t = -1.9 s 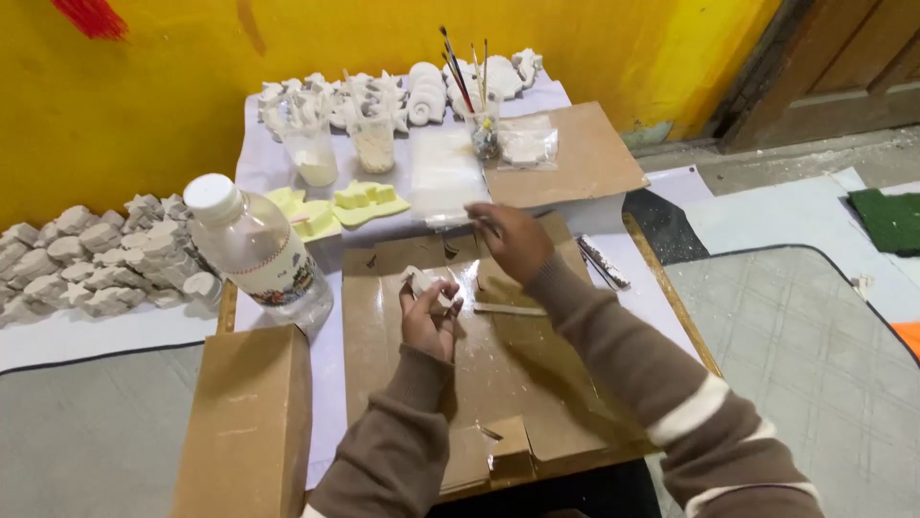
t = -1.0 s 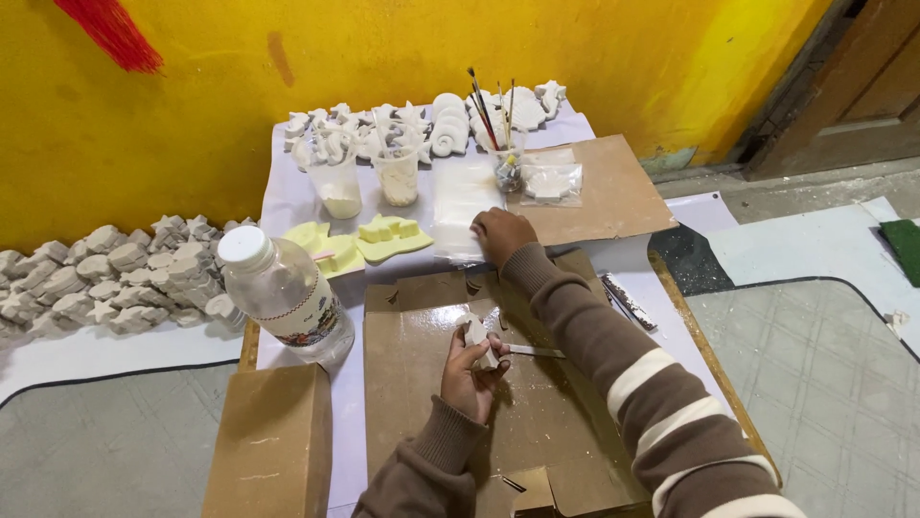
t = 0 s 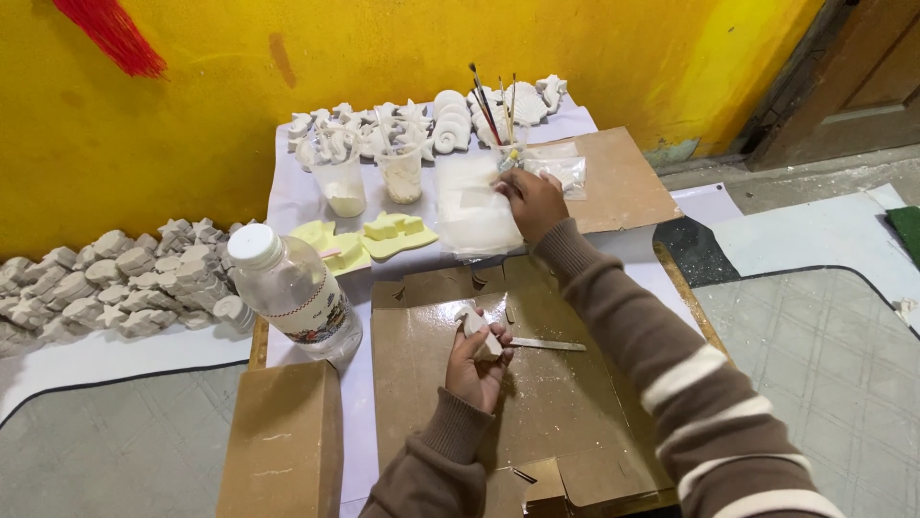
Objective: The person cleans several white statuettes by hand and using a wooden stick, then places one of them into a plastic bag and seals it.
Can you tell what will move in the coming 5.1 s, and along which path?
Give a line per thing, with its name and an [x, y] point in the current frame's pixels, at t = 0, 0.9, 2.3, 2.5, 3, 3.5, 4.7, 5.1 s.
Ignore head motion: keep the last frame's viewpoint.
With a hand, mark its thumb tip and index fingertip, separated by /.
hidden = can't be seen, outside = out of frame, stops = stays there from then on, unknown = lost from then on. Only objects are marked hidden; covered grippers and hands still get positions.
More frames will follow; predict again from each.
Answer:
white seahorse statuette: [482, 334] [528, 365] [545, 409] [568, 440] [577, 345] [559, 362] [546, 337] [541, 344]
clear plastic bag: [476, 204] [549, 411] [482, 363] [494, 377] [520, 406] [532, 416] [523, 424] [521, 432]
left hand: [484, 329]/[480, 312] [518, 365]/[501, 322] [441, 319]/[434, 313] [477, 332]/[451, 305] [509, 352]/[507, 313] [520, 356]/[521, 345] [516, 354]/[501, 319] [528, 359]/[525, 334]
right hand: [498, 186]/[498, 186] [526, 384]/[519, 336] [548, 416]/[529, 401] [568, 450]/[545, 433] [581, 350]/[566, 338] [558, 370]/[543, 351] [551, 357]/[548, 329] [547, 363]/[540, 333]

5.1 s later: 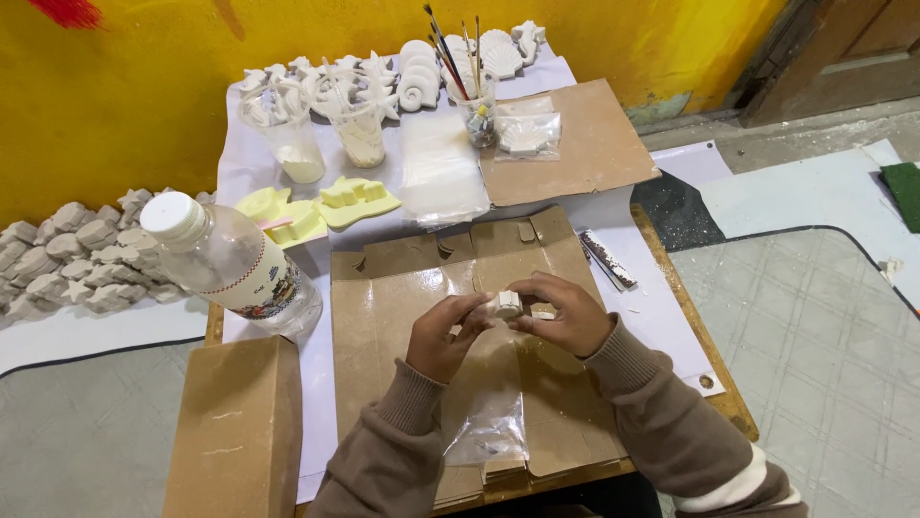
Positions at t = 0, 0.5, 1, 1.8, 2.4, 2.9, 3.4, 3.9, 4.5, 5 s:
white seahorse statuette: [506, 304] [496, 312] [501, 301] [498, 308] [495, 315] [494, 308] [485, 304] [494, 315] [498, 320] [487, 310]
clear plastic bag: [483, 391] [486, 396] [483, 387] [479, 391] [482, 389] [484, 389] [477, 382] [482, 387] [520, 392] [518, 391]
left hand: [491, 319]/[487, 293] [478, 305]/[475, 310] [474, 314]/[478, 308] [471, 314]/[476, 316] [476, 316]/[483, 316] [504, 324]/[476, 285] [469, 297]/[464, 282] [475, 306]/[479, 294] [481, 317]/[483, 306] [469, 296]/[470, 296]
right hand: [512, 323]/[506, 292] [509, 328]/[506, 294] [510, 320]/[510, 284] [511, 326]/[506, 295] [502, 332]/[499, 310] [509, 313]/[504, 284] [520, 298]/[511, 287] [520, 299]/[519, 303] [526, 287]/[499, 277] [502, 318]/[496, 299]

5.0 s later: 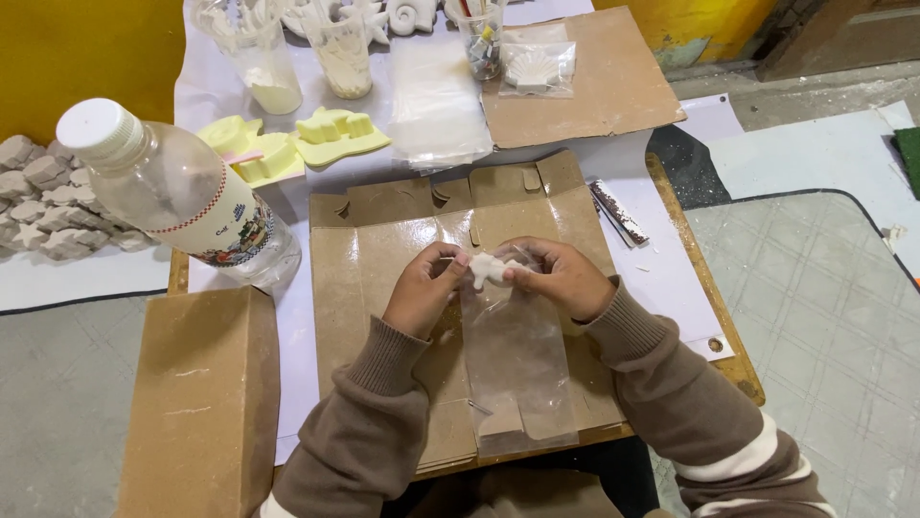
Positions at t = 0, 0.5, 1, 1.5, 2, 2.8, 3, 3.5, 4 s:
white seahorse statuette: [487, 269] [490, 273] [498, 269] [502, 274] [497, 284] [491, 264] [487, 262] [501, 287] [488, 261]
clear plastic bag: [517, 357] [510, 356] [525, 347] [530, 350] [526, 358] [491, 341] [473, 325] [507, 347] [489, 336]
left hand: [467, 253]/[467, 254] [455, 254]/[462, 261] [467, 255]/[484, 251] [480, 268]/[489, 258] [463, 261]/[472, 271] [492, 267]/[477, 252] [468, 254]/[470, 240] [488, 277]/[490, 267] [489, 259]/[475, 256]
right hand: [504, 278]/[497, 257] [509, 278]/[499, 262] [520, 263]/[508, 254] [525, 266]/[513, 257] [519, 275]/[511, 268] [515, 256]/[506, 248] [527, 246]/[510, 242] [520, 241]/[510, 236] [505, 265]/[499, 248]

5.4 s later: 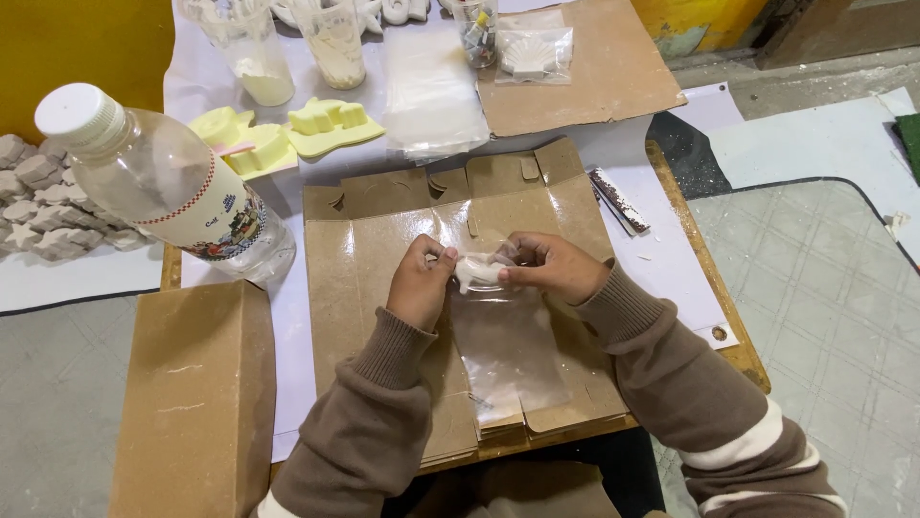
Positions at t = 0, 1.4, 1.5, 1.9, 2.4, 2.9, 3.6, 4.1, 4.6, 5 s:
white seahorse statuette: [480, 272] [490, 260] [488, 270] [480, 293] [490, 262] [482, 268] [480, 283] [482, 271] [441, 237] [446, 247]
clear plastic bag: [503, 328] [521, 317] [517, 321] [496, 336] [489, 307] [487, 310] [489, 313] [482, 307] [470, 267] [474, 273]
left hand: [450, 246]/[451, 254] [460, 242]/[463, 237] [464, 246]/[468, 244] [463, 250]/[469, 250] [488, 257]/[471, 236] [458, 241]/[461, 237] [484, 270]/[473, 259] [477, 260]/[471, 242] [443, 232]/[425, 219] [440, 236]/[436, 223]
right hand: [499, 274]/[498, 264] [506, 251]/[503, 231] [501, 262]/[501, 254] [497, 294]/[502, 286] [511, 237]/[511, 239] [491, 271]/[485, 245] [499, 262]/[493, 260] [498, 247]/[495, 253] [497, 259]/[506, 198] [497, 259]/[498, 220]

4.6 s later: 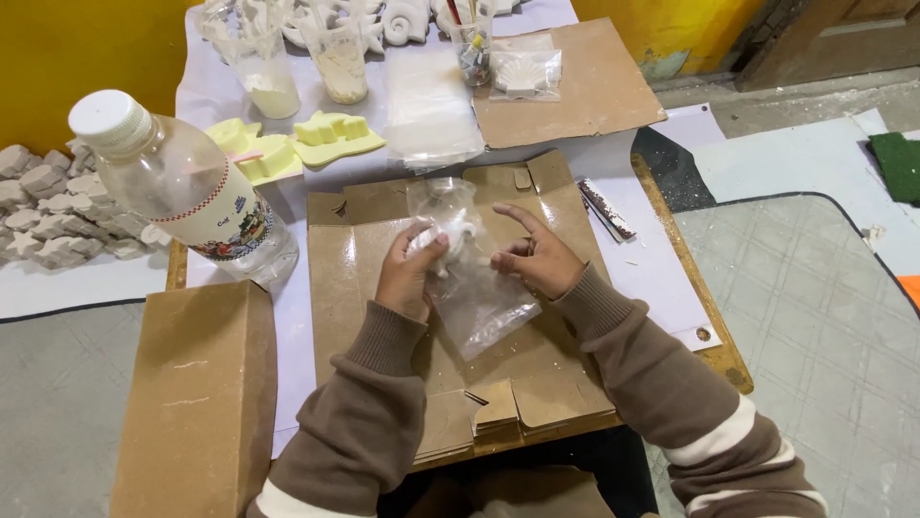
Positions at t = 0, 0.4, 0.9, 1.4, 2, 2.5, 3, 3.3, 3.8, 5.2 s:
white seahorse statuette: [441, 240] [446, 250] [473, 271] [477, 291] [472, 279] [456, 249] [466, 254] [471, 268] [472, 269] [479, 278]
clear plastic bag: [469, 269] [472, 274] [491, 305] [495, 316] [501, 302] [470, 266] [473, 274] [472, 298] [473, 297] [484, 290]
left hand: [443, 235]/[426, 224] [441, 239]/[436, 228] [472, 251]/[470, 250] [478, 270]/[473, 275] [491, 280]/[478, 259] [482, 269]/[444, 219] [483, 268]/[453, 218] [462, 247]/[463, 244] [474, 257]/[462, 248] [458, 243]/[469, 243]
right hand: [495, 261]/[503, 205] [495, 261]/[495, 225] [498, 247]/[492, 246] [496, 257]/[494, 260] [494, 250]/[490, 244] [496, 263]/[497, 231] [501, 240]/[503, 217] [496, 251]/[501, 257] [498, 255]/[503, 260] [499, 256]/[506, 267]

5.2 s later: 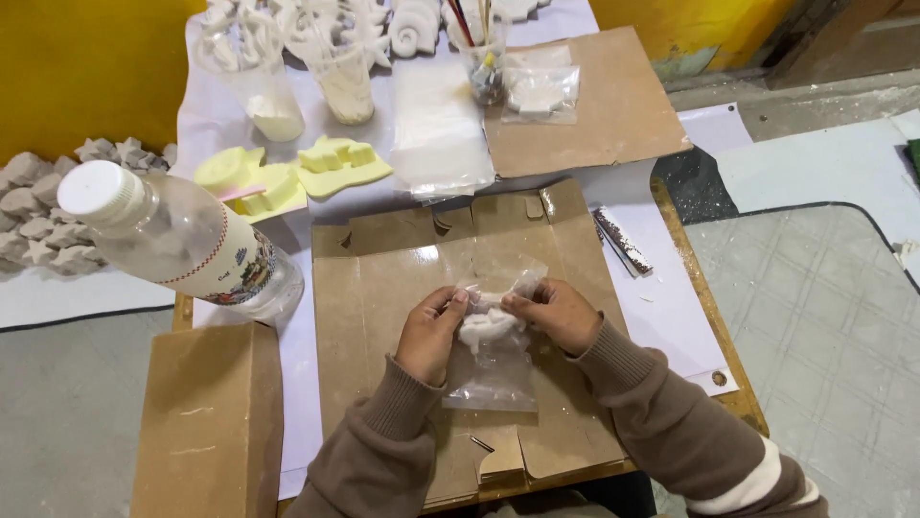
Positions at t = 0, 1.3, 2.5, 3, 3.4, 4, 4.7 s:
white seahorse statuette: [487, 327] [473, 312] [477, 319] [482, 305] [489, 318] [474, 305] [501, 341]
clear plastic bag: [492, 340] [484, 323] [486, 309] [493, 295] [496, 310] [470, 299] [499, 336]
left hand: [466, 293]/[477, 291] [495, 332]/[473, 297] [452, 283]/[459, 283] [477, 301]/[470, 280] [494, 325]/[485, 305] [478, 299]/[462, 272] [510, 334]/[500, 327]
right hand: [508, 302]/[515, 311] [507, 303]/[506, 299] [508, 319]/[508, 307] [509, 310]/[511, 302] [511, 292]/[511, 284] [510, 308]/[517, 276] [510, 298]/[510, 302]

